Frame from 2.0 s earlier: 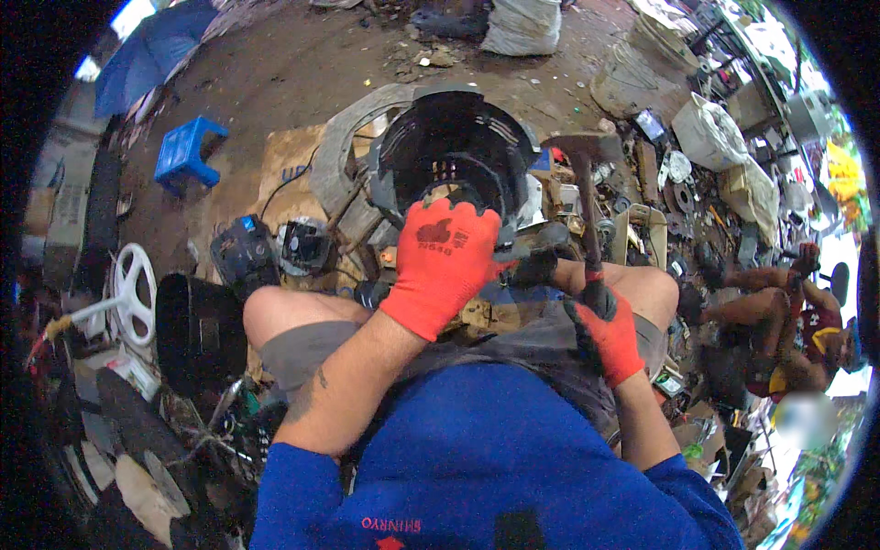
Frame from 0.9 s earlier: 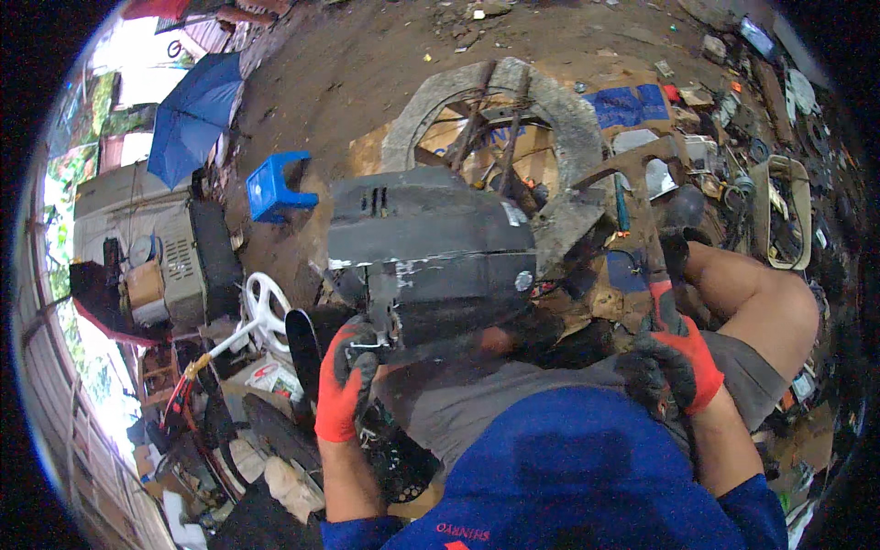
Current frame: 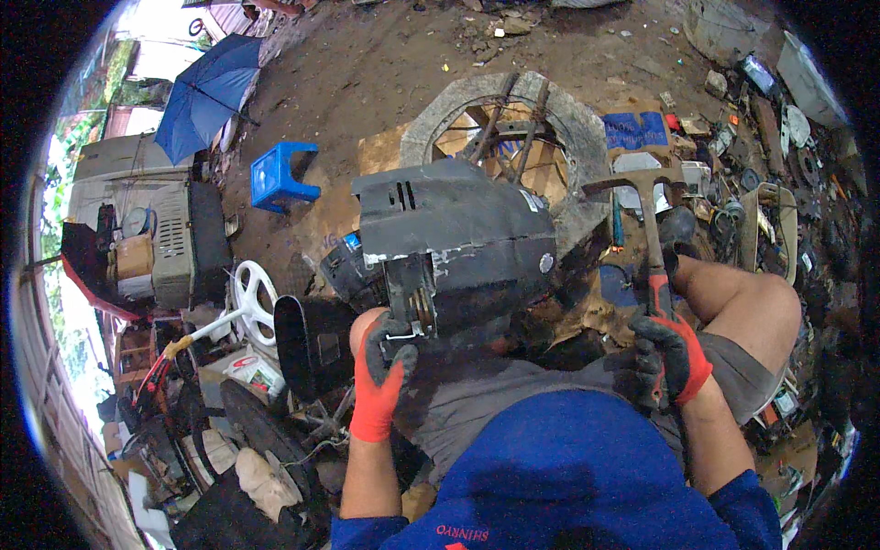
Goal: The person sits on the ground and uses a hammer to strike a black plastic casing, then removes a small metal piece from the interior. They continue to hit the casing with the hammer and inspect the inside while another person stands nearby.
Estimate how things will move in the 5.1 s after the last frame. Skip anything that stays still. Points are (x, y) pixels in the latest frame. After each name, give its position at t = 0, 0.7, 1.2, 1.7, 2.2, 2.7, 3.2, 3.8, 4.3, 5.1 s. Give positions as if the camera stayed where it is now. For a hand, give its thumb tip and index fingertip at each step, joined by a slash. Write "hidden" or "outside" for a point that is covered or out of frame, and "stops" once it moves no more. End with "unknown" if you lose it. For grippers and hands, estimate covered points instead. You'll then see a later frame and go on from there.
black plastic casing: (454, 247) (452, 277) (448, 268) (452, 276) (454, 297) (460, 307) (469, 302) (471, 312) (457, 292) (507, 251)
hammer with red and black grip: (656, 272) (642, 266) (567, 267) (567, 259) (566, 260) (572, 256) (583, 266) (583, 261) (589, 253) (599, 237)
left hand: (403, 357)/(388, 319) (428, 383)/(413, 345) (453, 371)/(432, 330) (396, 314)/(394, 293) (441, 402)/(402, 371) (491, 414)/(480, 383) (490, 425)/(495, 383) (501, 434)/(513, 410) (453, 394)/(434, 364) (434, 230)/(457, 207)
right hand: (647, 323)/(644, 327) (633, 304)/(626, 310) (557, 293)/(551, 301) (558, 289)/(556, 296) (555, 298)/(557, 303) (565, 299)/(560, 297) (566, 301)/(563, 299) (567, 303)/(563, 302) (563, 300)/(559, 302) (570, 296)/(576, 264)

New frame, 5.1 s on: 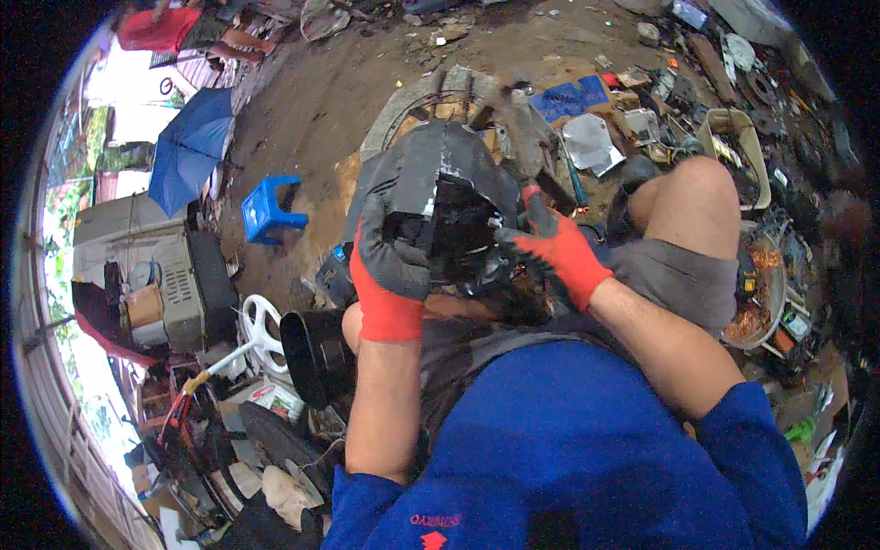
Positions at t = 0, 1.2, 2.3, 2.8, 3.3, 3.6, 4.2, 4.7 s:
black plastic casing: (437, 203) (434, 216) (405, 192) (410, 164) (452, 151) (461, 152) (506, 147) (484, 142)
hammer with red and black grip: (528, 181) (535, 169) (561, 180) (558, 181) (604, 181) (583, 202) (621, 198) (585, 200)
left hand: (374, 197)/(391, 179) (370, 174)/(356, 158) (369, 178)/(308, 169) (368, 180)/(329, 160) (471, 157)/(445, 109) (451, 139)/(424, 98) (509, 93)/(480, 74) (490, 93)/(451, 75)
right hand: (511, 236)/(517, 213) (530, 197)/(525, 195) (558, 214)/(556, 207) (559, 244)/(562, 214) (612, 267)/(614, 221) (599, 285)/(599, 242) (619, 282)/(630, 242) (607, 260)/(611, 243)

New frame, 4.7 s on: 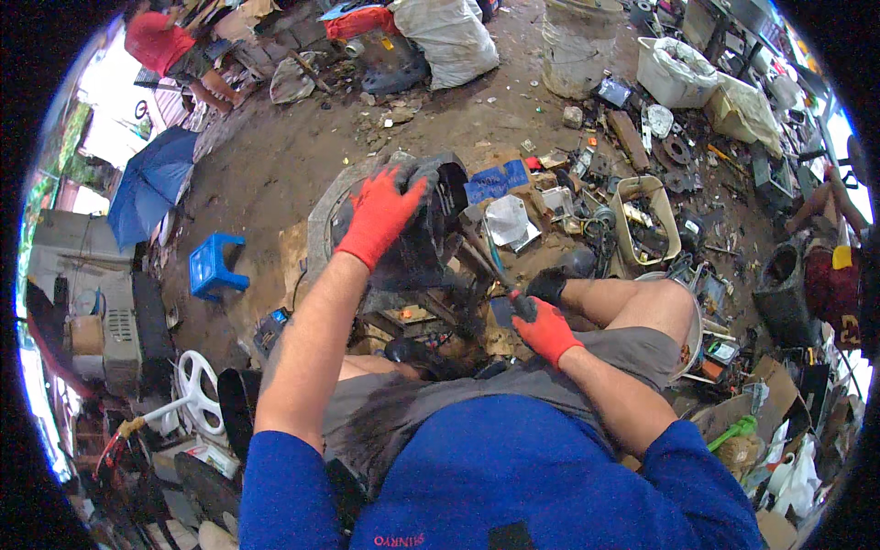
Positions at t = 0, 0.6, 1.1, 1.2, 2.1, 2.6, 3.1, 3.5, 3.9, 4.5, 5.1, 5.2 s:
black plastic casing: (410, 220) (399, 218) (391, 226) (393, 221) (410, 224) (409, 216) (397, 221) (407, 214) (410, 214) (404, 215) (410, 213) (410, 203)
hammer with red and black grip: (495, 268) (565, 233) (598, 206) (475, 257) (506, 268) (531, 229) (513, 240) (494, 245) (626, 186) (654, 207) (660, 212) (477, 259)
left hand: (417, 179)/(389, 162) (374, 181)/(366, 173) (368, 185)/(363, 177) (373, 182)/(369, 176) (397, 195)/(386, 178) (392, 169)/(388, 160) (379, 164)/(374, 162) (383, 162)/(378, 159) (385, 160)/(383, 154) (371, 167)/(370, 154) (376, 165)/(378, 149) (383, 150)/(383, 139)
right hand: (516, 317)/(520, 303) (510, 291)/(516, 274) (510, 283)/(519, 267) (499, 303)/(507, 289) (518, 323)/(520, 300) (517, 304)/(523, 281) (514, 304)/(518, 275) (508, 293)/(514, 273) (531, 270)/(540, 258) (529, 267)/(533, 249) (533, 283)/(545, 251) (502, 304)/(509, 285)

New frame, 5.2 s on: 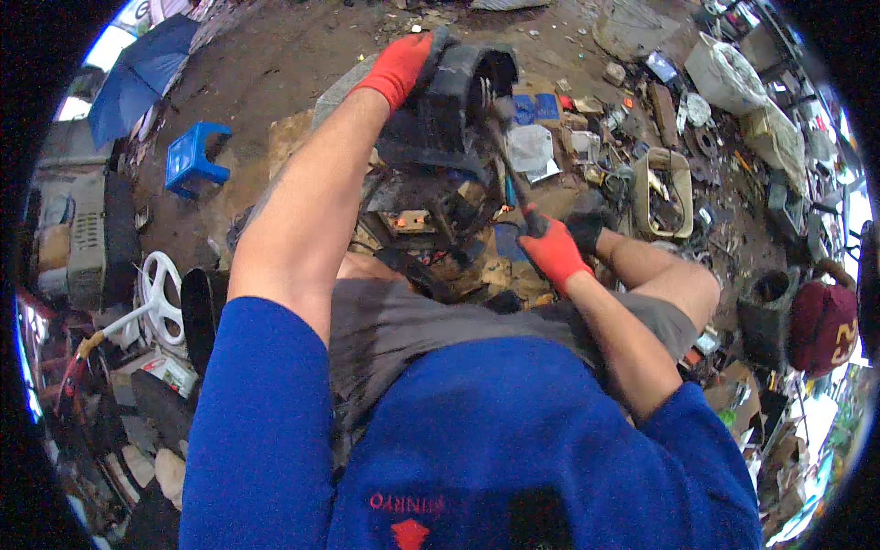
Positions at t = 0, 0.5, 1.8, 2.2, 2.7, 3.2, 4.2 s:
black plastic casing: (447, 107) (458, 112) (418, 134) (463, 105) (443, 113) (431, 121) (437, 121)
hammer with red and black grip: (516, 181) (674, 184) (707, 162) (542, 191) (510, 187) (785, 152) (527, 183)
left hand: (432, 43)/(432, 34) (428, 51)/(437, 39) (434, 105)/(408, 68) (452, 64)/(441, 47) (467, 69)/(454, 53) (391, 62)/(386, 61) (397, 71)/(389, 68)
right hand: (536, 235)/(543, 217) (582, 224)/(593, 193) (641, 226)/(642, 200) (543, 263)/(551, 236) (524, 253)/(530, 237) (681, 172)/(673, 166) (528, 253)/(540, 235)

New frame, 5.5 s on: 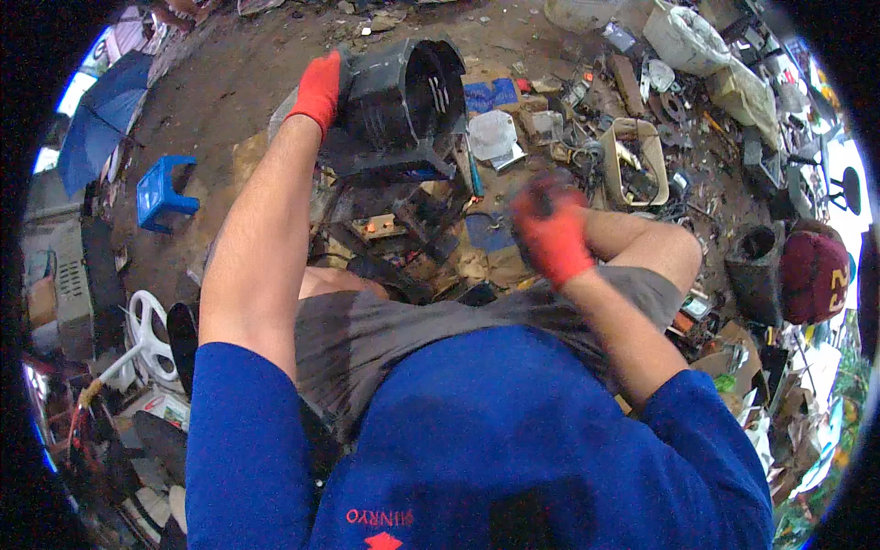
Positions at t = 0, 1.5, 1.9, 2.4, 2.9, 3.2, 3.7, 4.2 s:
black plastic casing: (392, 110) (383, 124) (370, 106) (385, 110) (375, 115) (389, 101) (380, 117) (379, 116)
hammer with red and black grip: (539, 172) (490, 152) (459, 191) (748, 94) (779, 122) (453, 173) (755, 110) (718, 85)
left hand: (345, 60)/(341, 61) (323, 77)/(326, 73) (326, 72)/(327, 72) (322, 75)/(324, 74) (323, 78)/(324, 77) (328, 63)/(338, 67) (324, 78)/(328, 77) (315, 84)/(317, 80)
right hand: (532, 214)/(527, 199) (510, 218)/(516, 196) (478, 230)/(485, 217) (573, 178)/(568, 157) (725, 97)/(684, 81) (476, 238)/(484, 223) (689, 135)/(648, 102) (664, 129)/(657, 110)

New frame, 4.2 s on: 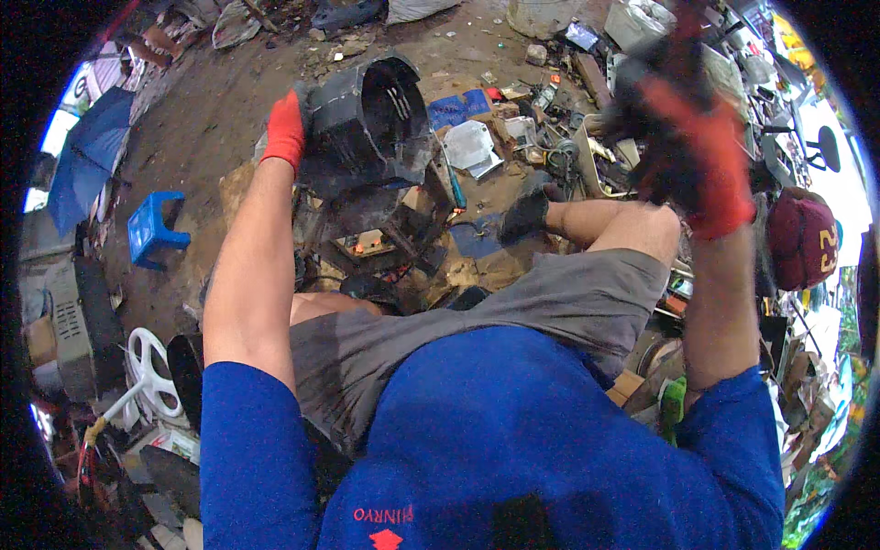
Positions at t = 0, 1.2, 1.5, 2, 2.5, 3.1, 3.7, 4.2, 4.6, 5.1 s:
black plastic casing: (360, 126) (345, 137) (354, 141) (302, 162) (298, 186) (297, 219) (320, 207) (319, 212) (314, 213) (312, 206)
hammer with red and black grip: (683, 48) (479, 162) (504, 179) (470, 174) (456, 195) (458, 218) stops
left hand: (295, 99)/(296, 96) (288, 96)/(285, 89) (328, 115)/(293, 95) (235, 146)/(232, 129) (253, 231)/(255, 223) (269, 266)/(226, 265) (293, 262)/(268, 218) (298, 294)/(278, 253) (300, 296)/(276, 261) (292, 272)/(266, 237)
right hand: (642, 93)/(632, 80) (490, 228)/(498, 220) (502, 242)/(508, 234) (487, 230)/(493, 213) (467, 217)/(485, 213) (366, 269)/(376, 177) (362, 261)/(376, 176) (369, 260)/(368, 201) (370, 265)/(367, 207) (372, 248)/(367, 191)

